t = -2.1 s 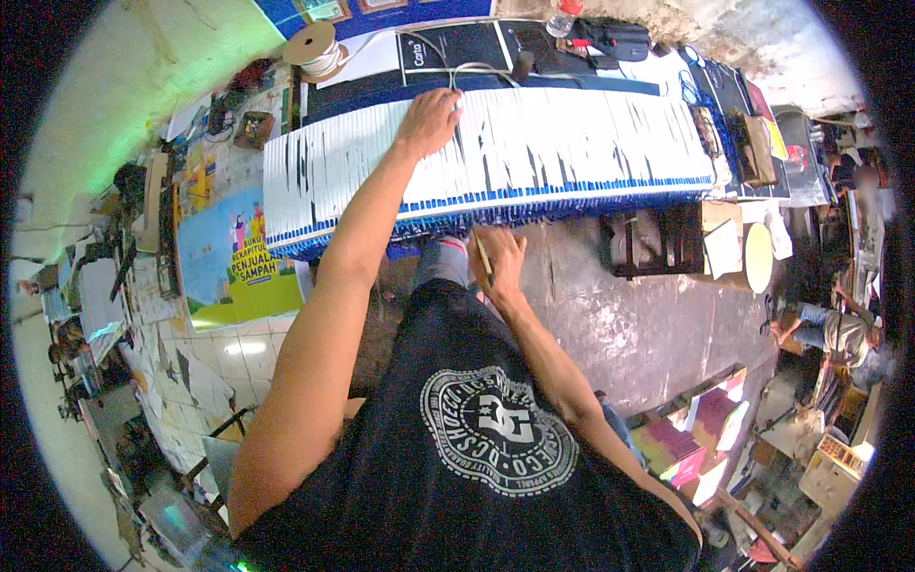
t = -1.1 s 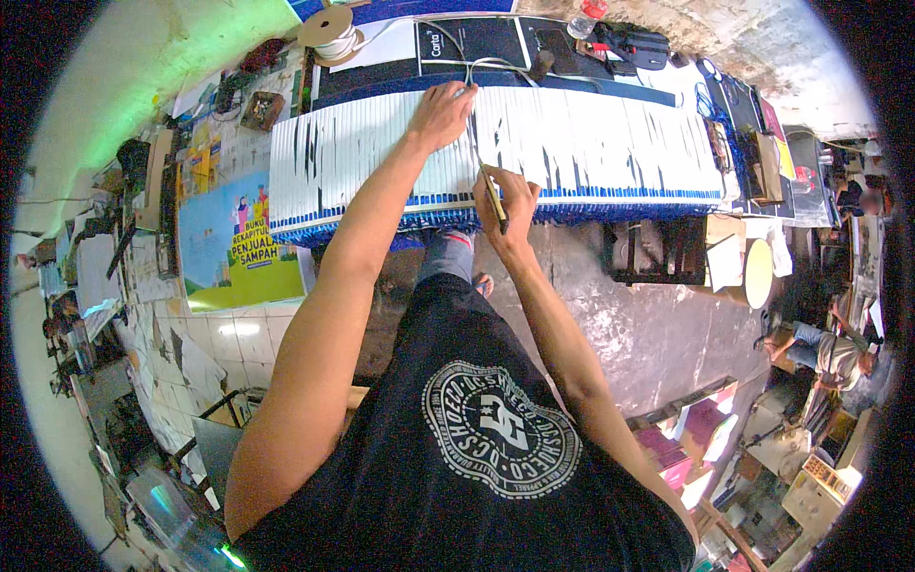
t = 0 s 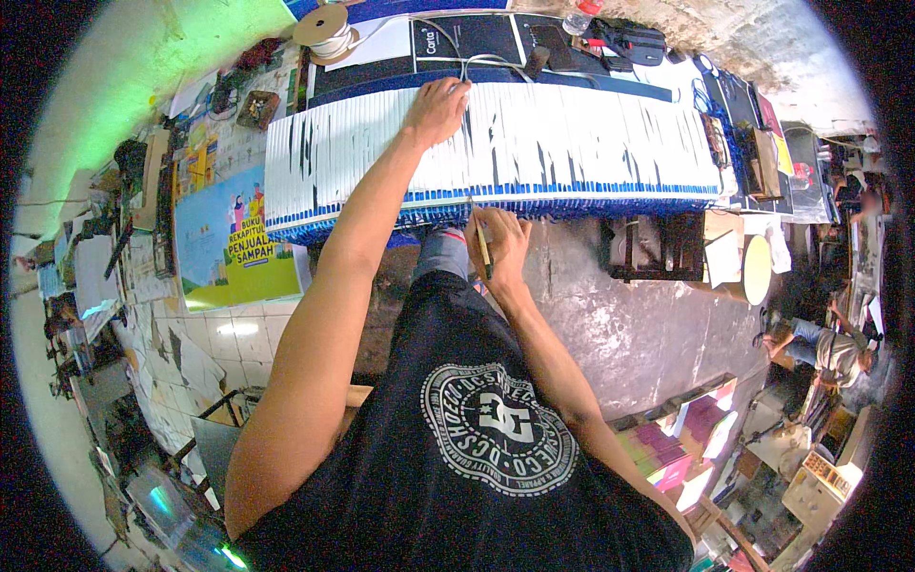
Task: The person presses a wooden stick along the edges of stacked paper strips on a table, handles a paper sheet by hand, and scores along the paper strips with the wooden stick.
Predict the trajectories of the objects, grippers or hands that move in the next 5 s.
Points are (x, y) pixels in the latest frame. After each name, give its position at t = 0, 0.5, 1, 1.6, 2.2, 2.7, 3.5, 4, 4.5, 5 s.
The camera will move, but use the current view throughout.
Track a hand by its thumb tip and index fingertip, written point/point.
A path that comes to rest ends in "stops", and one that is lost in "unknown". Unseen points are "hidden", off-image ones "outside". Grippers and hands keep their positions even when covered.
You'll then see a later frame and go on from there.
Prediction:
wooden stick tool with thin tip: (482, 243) (484, 249) (480, 246) (482, 256) (515, 228) (477, 194) (480, 244) (487, 239) stops
right hand: (468, 225)/(475, 213) (472, 229)/(477, 216) (468, 226)/(475, 214) (473, 237)/(476, 227) (496, 210)/(501, 201) (464, 180)/(468, 170) (468, 223)/(472, 216) stops

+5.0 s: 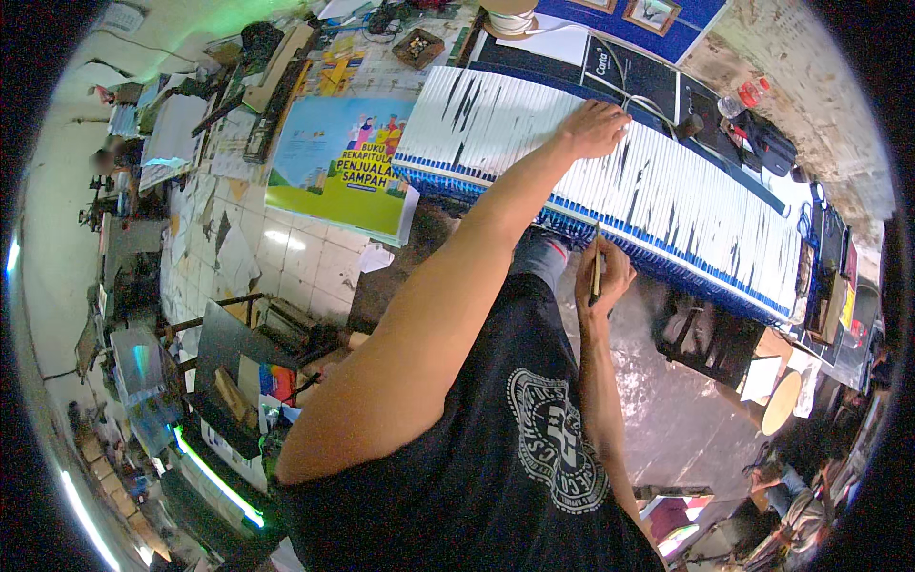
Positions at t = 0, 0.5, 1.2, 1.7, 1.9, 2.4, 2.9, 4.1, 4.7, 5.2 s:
wooden stick tool with thin tip: (596, 270) (595, 269) (600, 270) (601, 271) (606, 277) (592, 273) (588, 273) (665, 445) (641, 208) (622, 211)
right hand: (592, 244)/(599, 237) (594, 241)/(599, 239) (595, 242)/(601, 239) (594, 244)/(601, 241) (595, 246)/(602, 241) (588, 247)/(594, 244) (582, 250)/(591, 243) (680, 436)/(685, 415) (632, 185)/(640, 182) (613, 189)/(619, 184)

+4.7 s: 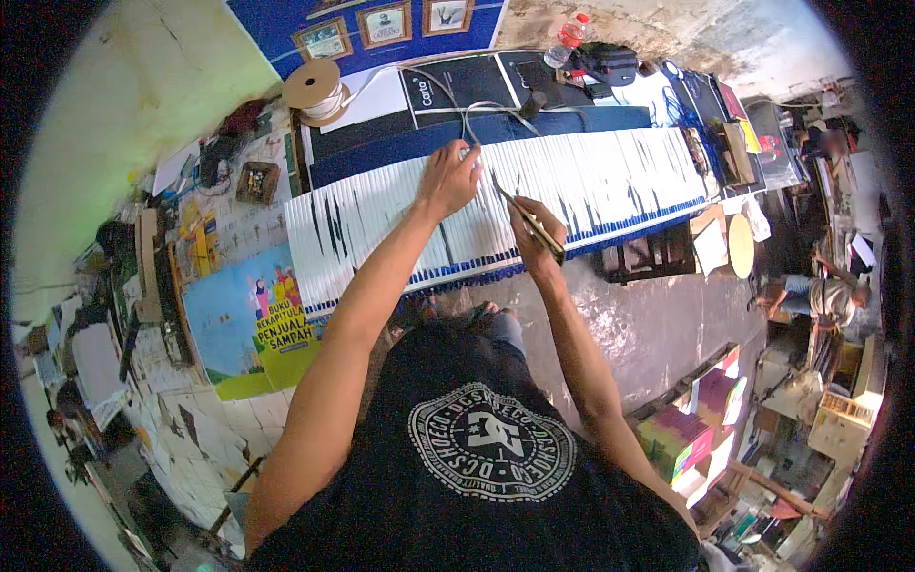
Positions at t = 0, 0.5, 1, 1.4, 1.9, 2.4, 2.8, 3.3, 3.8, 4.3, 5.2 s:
wooden stick tool with thin tip: (533, 225) (519, 235) (532, 285) (537, 294) (531, 291) (558, 305) (525, 272) (519, 265) (532, 284) (533, 268) (531, 271)
right hand: (515, 210)/(520, 201) (500, 221)/(502, 212) (515, 268)/(517, 259) (522, 280)/(521, 271) (513, 278)/(512, 271) (534, 285)/(535, 273) (510, 256)/(513, 240) (504, 253)/(507, 239) (512, 270)/(516, 261) (523, 261)/(524, 254) (508, 261)/(515, 239)

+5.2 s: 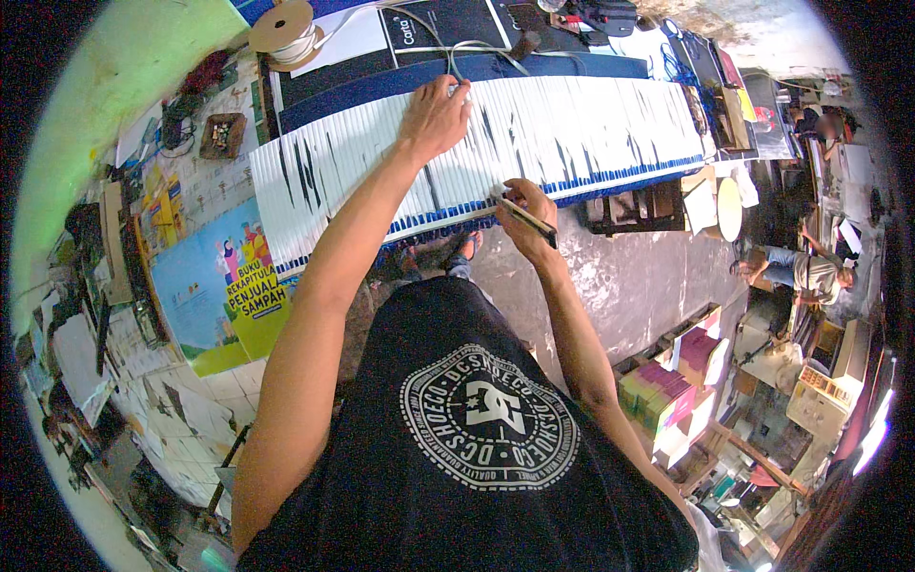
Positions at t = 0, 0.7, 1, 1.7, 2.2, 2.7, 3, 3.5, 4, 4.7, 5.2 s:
wooden stick tool with thin tip: (526, 217) (531, 208) (531, 221) (537, 243) (526, 244) (527, 251) (521, 253) (521, 267) (564, 244) (513, 199) (531, 236)
right hand: (501, 206)/(509, 182) (503, 197)/(506, 198) (502, 204)/(506, 205) (509, 220)/(512, 217) (505, 224)/(507, 218) (503, 228)/(507, 220) (502, 229)/(502, 220) (502, 248)/(505, 242) (536, 221)/(540, 212) (492, 178)/(496, 172) (503, 210)/(506, 213)

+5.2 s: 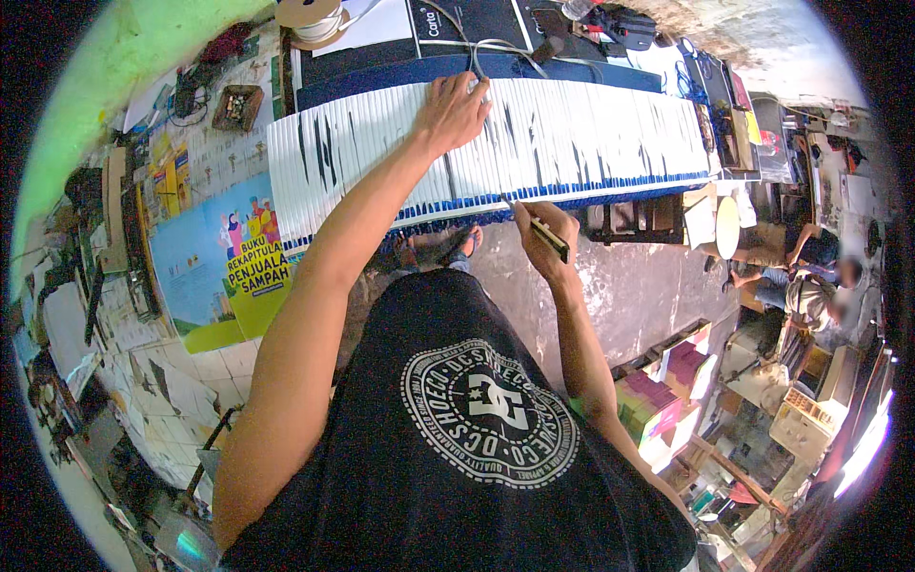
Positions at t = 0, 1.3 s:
wooden stick tool with thin tip: (543, 233) (530, 246)

